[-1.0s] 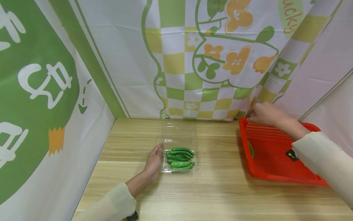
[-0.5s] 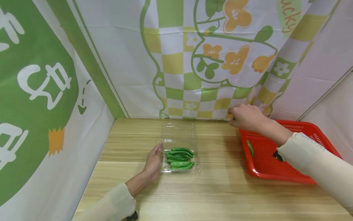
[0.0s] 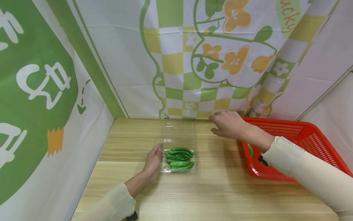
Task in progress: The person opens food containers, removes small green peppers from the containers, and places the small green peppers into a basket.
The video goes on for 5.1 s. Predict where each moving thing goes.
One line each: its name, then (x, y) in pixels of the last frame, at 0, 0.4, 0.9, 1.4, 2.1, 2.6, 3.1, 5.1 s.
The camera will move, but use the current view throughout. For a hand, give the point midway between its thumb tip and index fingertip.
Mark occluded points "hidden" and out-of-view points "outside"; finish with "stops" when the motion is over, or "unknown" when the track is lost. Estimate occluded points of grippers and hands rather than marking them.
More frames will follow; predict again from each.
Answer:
small green pepper: (179, 163) (179, 163) (179, 163) (179, 163) (177, 164) (175, 160) (179, 156) (230, 125)
right hand: (205, 126) (193, 134) (183, 147) (179, 157) (177, 161) (176, 159) (178, 157) (223, 128)

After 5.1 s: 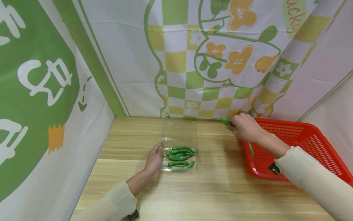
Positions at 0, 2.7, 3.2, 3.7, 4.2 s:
small green pepper: (232, 125) (263, 150) (261, 151) (259, 153) (259, 153)
right hand: (225, 128) (252, 145) (250, 146) stops

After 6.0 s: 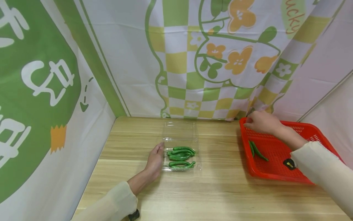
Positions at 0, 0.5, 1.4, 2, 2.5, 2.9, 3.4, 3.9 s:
right hand: (242, 126) (225, 126) (200, 140) (187, 151) (180, 159) (175, 161) stops

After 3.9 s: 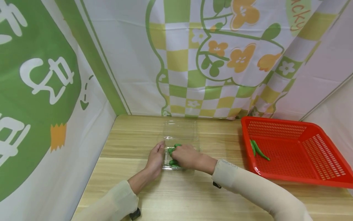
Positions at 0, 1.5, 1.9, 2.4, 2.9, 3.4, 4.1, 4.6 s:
small green pepper: (176, 161) (178, 153) (179, 149) (185, 145) (200, 139) (220, 132) (248, 125) (259, 127)
right hand: (173, 159) (173, 155) (175, 151) (181, 147) (194, 142) (215, 135) (240, 128) (252, 129)

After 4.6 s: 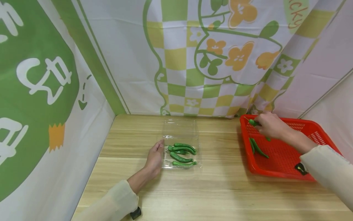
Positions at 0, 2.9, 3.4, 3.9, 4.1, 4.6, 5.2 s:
small green pepper: (258, 125) hidden hidden (262, 147) stops

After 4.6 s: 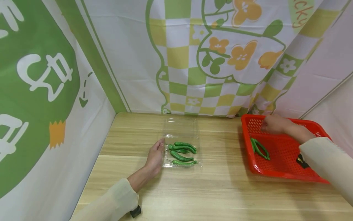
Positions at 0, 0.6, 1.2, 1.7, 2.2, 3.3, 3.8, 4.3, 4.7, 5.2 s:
right hand: (257, 130) (252, 126) (240, 125) (230, 125) (217, 128) (189, 143) (184, 154) (181, 158) (179, 161) (176, 162)

